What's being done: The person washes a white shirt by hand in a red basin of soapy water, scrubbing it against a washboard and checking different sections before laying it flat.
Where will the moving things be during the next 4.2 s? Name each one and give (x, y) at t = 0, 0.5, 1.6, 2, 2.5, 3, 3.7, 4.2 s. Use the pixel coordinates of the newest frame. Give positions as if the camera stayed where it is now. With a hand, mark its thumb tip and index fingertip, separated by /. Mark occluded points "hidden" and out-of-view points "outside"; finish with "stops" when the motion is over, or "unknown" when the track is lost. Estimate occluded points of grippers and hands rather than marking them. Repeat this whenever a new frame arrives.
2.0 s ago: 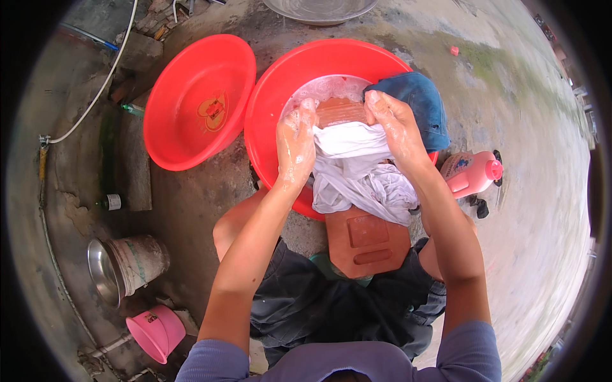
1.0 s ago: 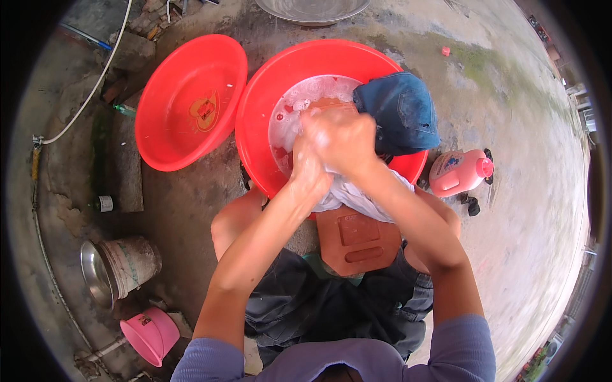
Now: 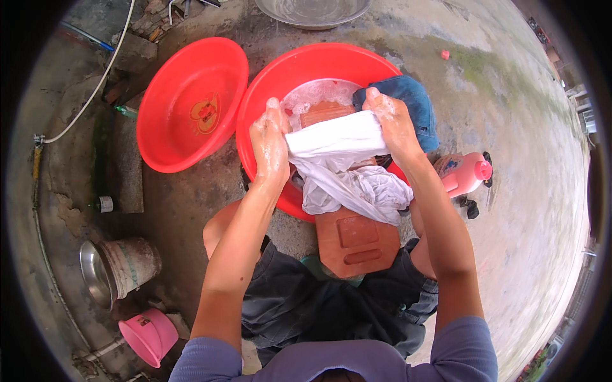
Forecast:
white shirt: (344, 162) (351, 188) (365, 179) (379, 185) (537, 121) (359, 132) (441, 256) (468, 364)
left hand: (271, 99)/(277, 130) (293, 115)/(307, 128) (345, 206)/(334, 213) (351, 186)/(342, 167) (303, 85)/(295, 71) (355, 175)/(337, 145) unknown
right hand: (369, 93)/(365, 117) (295, 154)/(310, 158) (417, 116)/(423, 138) (466, 96)/(451, 118) unknown

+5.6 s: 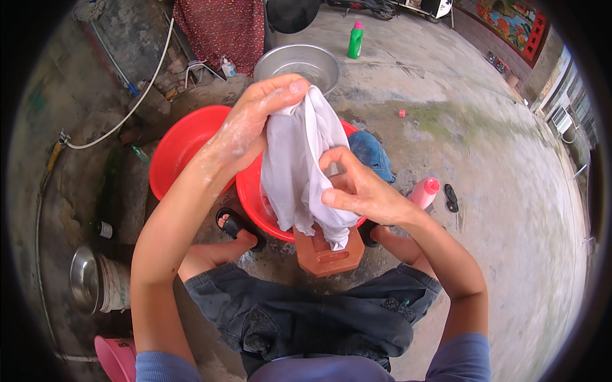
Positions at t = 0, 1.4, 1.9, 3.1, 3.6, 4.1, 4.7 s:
white shirt: (304, 162) (333, 169) (315, 178) (315, 191) (314, 192) (317, 171) (312, 171)
left hand: (302, 84)/(310, 99) (279, 162)/(280, 147) (277, 141)/(280, 145) (291, 139)/(295, 149) (286, 144)/(295, 146) (293, 147)/(288, 150) (275, 150)/(282, 161)
right hand: (325, 199)/(324, 176) (423, 107)/(428, 98) (357, 142)/(368, 139) (292, 148)/(299, 154) (280, 156)/(289, 162) (322, 138)/(322, 139) (338, 151)/(340, 155)

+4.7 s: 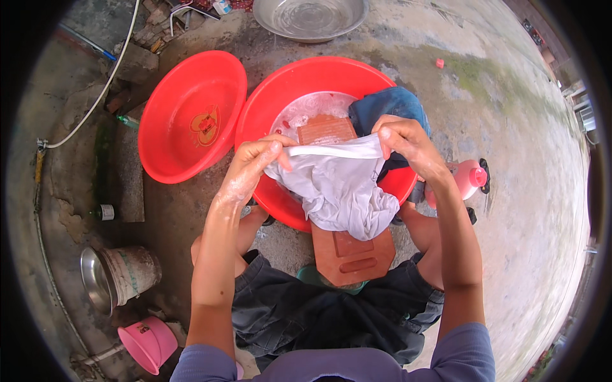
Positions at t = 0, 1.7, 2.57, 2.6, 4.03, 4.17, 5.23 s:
white shirt: (339, 181) (347, 212) (358, 199) (352, 189) (358, 190) (340, 186) (325, 139)
left hand: (279, 148)/(292, 161) (310, 126)/(324, 128) (288, 124)/(294, 141) (293, 123)/(299, 140) (302, 129)/(320, 129) (277, 123)/(293, 144) (240, 126)/(252, 116)
right hand: (382, 147)/(383, 152) (287, 161)/(302, 167) (292, 158)/(303, 162) (294, 158)/(304, 162) (323, 122)/(334, 136) (340, 116)/(347, 135) (409, 110)/(398, 102)

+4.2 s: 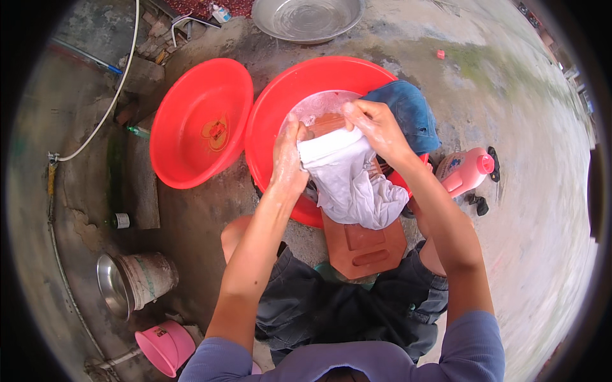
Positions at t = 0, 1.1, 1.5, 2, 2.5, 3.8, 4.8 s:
white shirt: (349, 177) (332, 133) (316, 118) (295, 119) (310, 131) (276, 130) (350, 183)
left hand: (286, 121)/(302, 140) (251, 126)/(261, 116) (247, 87)/(254, 74) (282, 162)/(287, 140) (267, 152)/(248, 140) (285, 148)/(265, 141) (343, 179)/(336, 177)
right hand: (344, 110)/(352, 128) (410, 100)/(399, 94) (363, 59)/(354, 43) (312, 152)/(310, 142) (314, 195)/(311, 190) (289, 125)/(283, 126) (349, 179)/(355, 174)

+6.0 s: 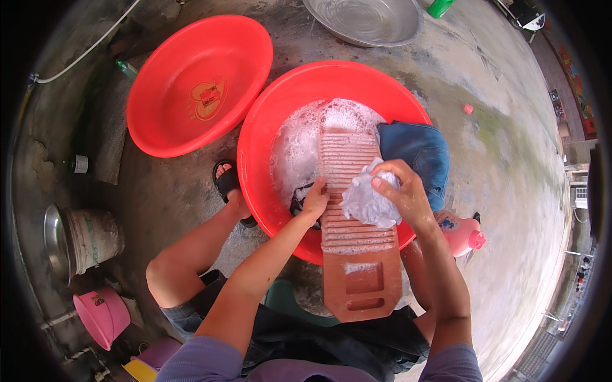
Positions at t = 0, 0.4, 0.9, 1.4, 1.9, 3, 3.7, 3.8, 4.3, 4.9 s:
white shirt: (371, 196) (287, 104) (295, 167) (308, 132) (306, 160) (373, 207) (348, 209) (336, 209) (346, 189) (340, 225)
orange-brown washboard: (356, 224) (372, 216) (372, 216) (372, 216) (372, 216) (370, 224) (337, 222) stops
left hand: (326, 194)/(326, 178) (257, 144)/(244, 122) (255, 147)/(238, 125) (259, 146)/(242, 124) (259, 146)/(243, 125) (353, 212)/(352, 193) (340, 187)/(331, 179) (343, 214)/(336, 202) (350, 166)/(343, 159) (340, 206)/(337, 207)
right hand: (374, 180)/(377, 169) (307, 125)/(306, 121) (298, 221)/(295, 217) (296, 139)/(295, 138) (288, 199)/(288, 192) (394, 212)/(395, 192) (355, 193)/(357, 187) (348, 213)/(350, 205) (352, 167)/(357, 167) (352, 203)/(352, 207)

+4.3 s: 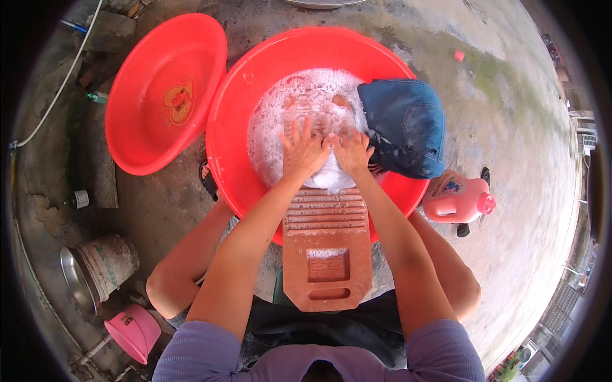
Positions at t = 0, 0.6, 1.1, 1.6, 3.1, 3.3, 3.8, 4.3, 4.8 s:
white shirt: (330, 167) (328, 208) (338, 193) (275, 112) (282, 143) (285, 145) (222, 125) (288, 138) (251, 147)
orange-brown washboard: (326, 205) (326, 205) (326, 204) (380, 187) stops
left hand: (329, 142)/(321, 136) (324, 189)/(322, 189) (295, 176)/(286, 162) (247, 151)/(236, 138) unknown
right hand: (332, 143)/(339, 141) (336, 183)/(338, 187) (349, 174)/(351, 176) (290, 140)/(291, 130) (285, 155)/(288, 150) (285, 136)/(288, 128) (228, 74)/(227, 73) (289, 151)/(288, 146) (258, 118)/(262, 118)

